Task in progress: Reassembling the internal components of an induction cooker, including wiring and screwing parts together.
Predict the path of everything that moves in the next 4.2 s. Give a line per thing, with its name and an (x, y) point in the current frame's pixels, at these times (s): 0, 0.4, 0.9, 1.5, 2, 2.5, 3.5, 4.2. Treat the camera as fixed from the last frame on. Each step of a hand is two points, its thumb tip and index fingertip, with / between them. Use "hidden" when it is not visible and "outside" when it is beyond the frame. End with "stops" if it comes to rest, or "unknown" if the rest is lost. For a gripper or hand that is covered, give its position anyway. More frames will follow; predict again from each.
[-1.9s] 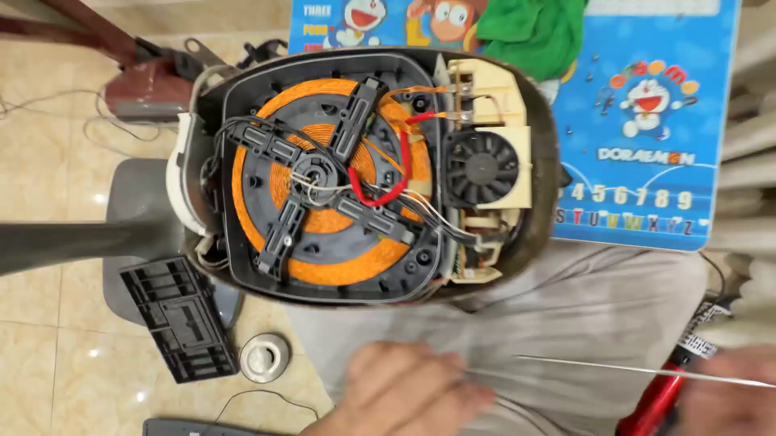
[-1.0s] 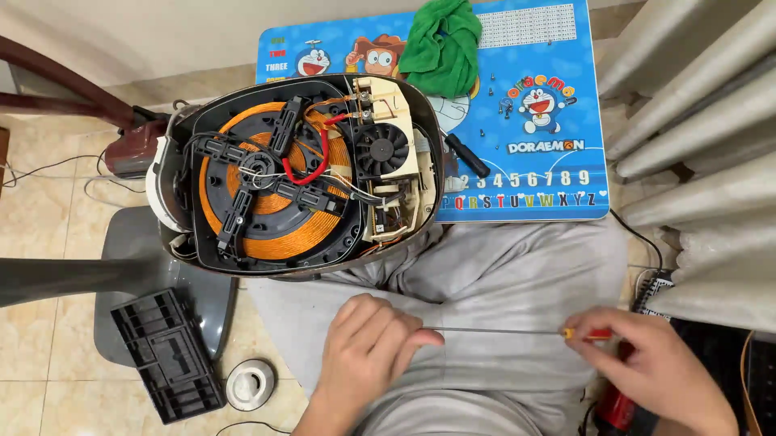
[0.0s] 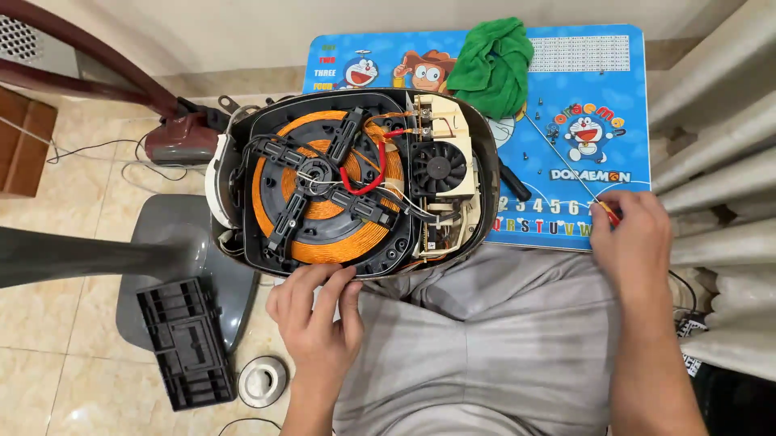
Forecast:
long screwdriver with red and orange handle: (580, 178) (526, 193) stops
red sleeved wire: (371, 187) (371, 187) (371, 187) (371, 187) (371, 187) (363, 175) (357, 153) (343, 141)
left hand: (354, 281)/(351, 270) (362, 281)/(355, 266) (381, 296)/(373, 281) (440, 326)/(449, 303) (357, 194)/(352, 186) (346, 190)/(360, 188) (348, 158)/(340, 176) (331, 145)/(325, 153)
right hand: (599, 209)/(604, 200) (529, 166)/(529, 155) (567, 174)/(557, 167) (484, 317)/(492, 301) (504, 151)/(504, 138) (416, 136)/(404, 131) (393, 141)/(387, 139) (389, 137)/(380, 135)

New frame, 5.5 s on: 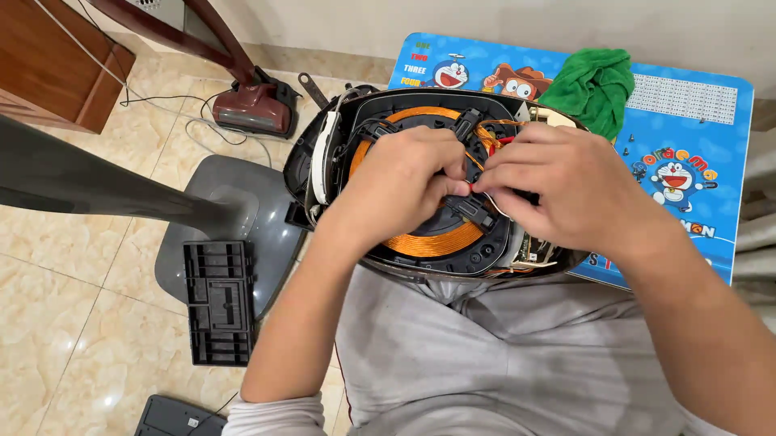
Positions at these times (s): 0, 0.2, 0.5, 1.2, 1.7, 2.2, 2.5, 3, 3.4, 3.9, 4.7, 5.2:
black-handled screwdriver: hidden hidden hidden hidden hidden hidden hidden hidden (604, 216) (693, 204) (564, 157) (556, 157)
red sleeved wire: (472, 188) (473, 186) (475, 184) (470, 192) (476, 186) (476, 185) (481, 185) (494, 181) (498, 181) (497, 181) (499, 175) (502, 181)
left hand: (459, 186)/(447, 182) (457, 183)/(445, 176) (462, 180)/(447, 177) (457, 183)/(444, 177) (464, 179)/(457, 184) (458, 180)/(453, 185) (463, 178)/(460, 179) (462, 196)/(470, 186) (466, 198)/(469, 186) (458, 194)/(472, 177) stops
right hand: (497, 189)/(486, 186) (497, 186)/(487, 185) (502, 187)/(486, 183) (492, 202)/(484, 193) (492, 192)/(495, 190) (501, 191)/(495, 188) (500, 196)/(493, 182) (621, 210)/(630, 198) (600, 220)/(609, 205) outside/(767, 157) (617, 156)/(650, 106) (592, 158)/(624, 104)

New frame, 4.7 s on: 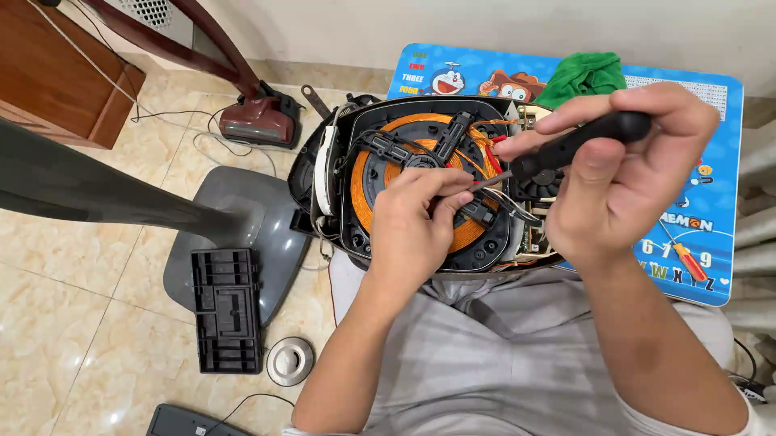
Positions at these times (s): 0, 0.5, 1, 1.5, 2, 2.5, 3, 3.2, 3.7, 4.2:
black-handled screwdriver: (546, 157) (537, 158) (505, 162) (497, 148) (497, 143) (490, 133) (506, 141) (503, 141) (486, 131) (492, 138)
right hand: (593, 154)/(623, 107) (571, 157)/(598, 107) (521, 157)/(524, 119) (495, 147)/(516, 85) (482, 149)/(517, 94) (483, 144)/(489, 89) (494, 145)/(539, 103) (503, 152)/(536, 98) (467, 150)/(505, 98) (472, 140)/(504, 110)

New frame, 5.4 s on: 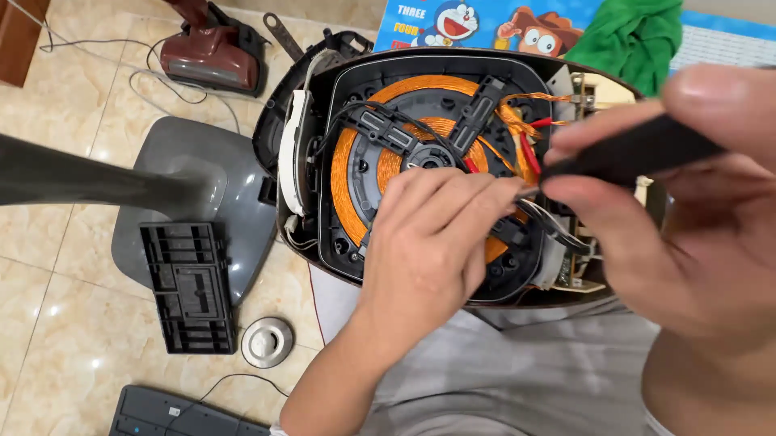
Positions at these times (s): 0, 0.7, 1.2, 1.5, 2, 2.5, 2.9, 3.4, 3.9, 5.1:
black-handled screwdriver: (600, 160) hidden hidden hidden hidden hidden (605, 250) hidden hidden hidden
red sleeved wire: (532, 161) hidden hidden hidden (539, 210) stops
left hand: (492, 222)/(515, 179) (495, 233)/(515, 204) (517, 276)/(522, 184) (521, 261)/(523, 186) (519, 269)/(527, 216) (512, 270)/(523, 220) (512, 267)/(526, 217) (523, 269)/(527, 220) (509, 268)/(523, 218) (517, 263)/(495, 245)
right hand: (562, 192)/(678, 88) (668, 178)/(615, 279) (532, 233)/(632, 257) (655, 173)/(604, 291) (618, 74)/(649, 206) (520, 170)/(634, 191) (610, 164)/(602, 261) (665, 119)/(656, 208) (482, 198)/(579, 232) (512, 231)/(530, 275)

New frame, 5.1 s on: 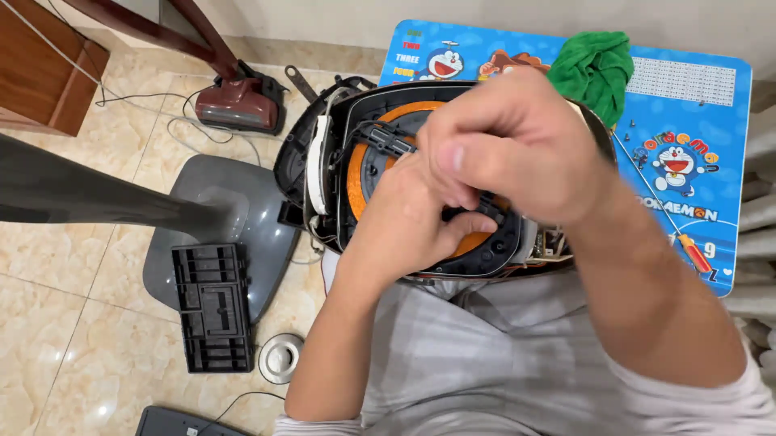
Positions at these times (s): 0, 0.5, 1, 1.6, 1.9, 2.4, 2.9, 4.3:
black-handled screwdriver: hidden hidden hidden hidden hidden (455, 238) (511, 142) outside
left hand: (484, 223)/(462, 205) (482, 224)/(479, 185) (485, 225)/(490, 177) (488, 227)/(483, 184) (480, 225)/(482, 186) (467, 209)/(473, 186) (485, 229)/(479, 179) (491, 227)/(483, 183)
right hand: (452, 157)/(473, 196) (487, 123)/(486, 184) (497, 92)/(520, 154) (484, 66)/(541, 129) (493, 88)/(496, 182) (423, 258)/(457, 264) (537, 65)/(488, 65) outside

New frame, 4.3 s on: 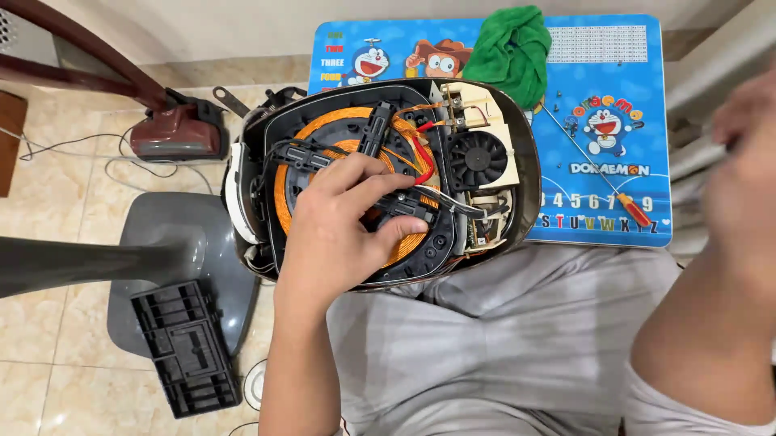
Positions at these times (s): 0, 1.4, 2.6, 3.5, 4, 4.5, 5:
black-handled screwdriver: (732, 145) (595, 112) (390, 123) (386, 116) (384, 110) (430, 105) (413, 35)
left hand: (424, 225)/(407, 183) (422, 220)/(390, 167) (341, 135)/(327, 98) (339, 129)/(331, 100) (337, 127)/(331, 103) (326, 125)/(329, 101) (342, 136)/(326, 95)
right hand: (751, 76)/(699, 97) (586, 125)/(595, 113) (378, 123)/(361, 126) (372, 135)/(365, 122) (376, 129)/(366, 118) (388, 128)/(365, 118) outside

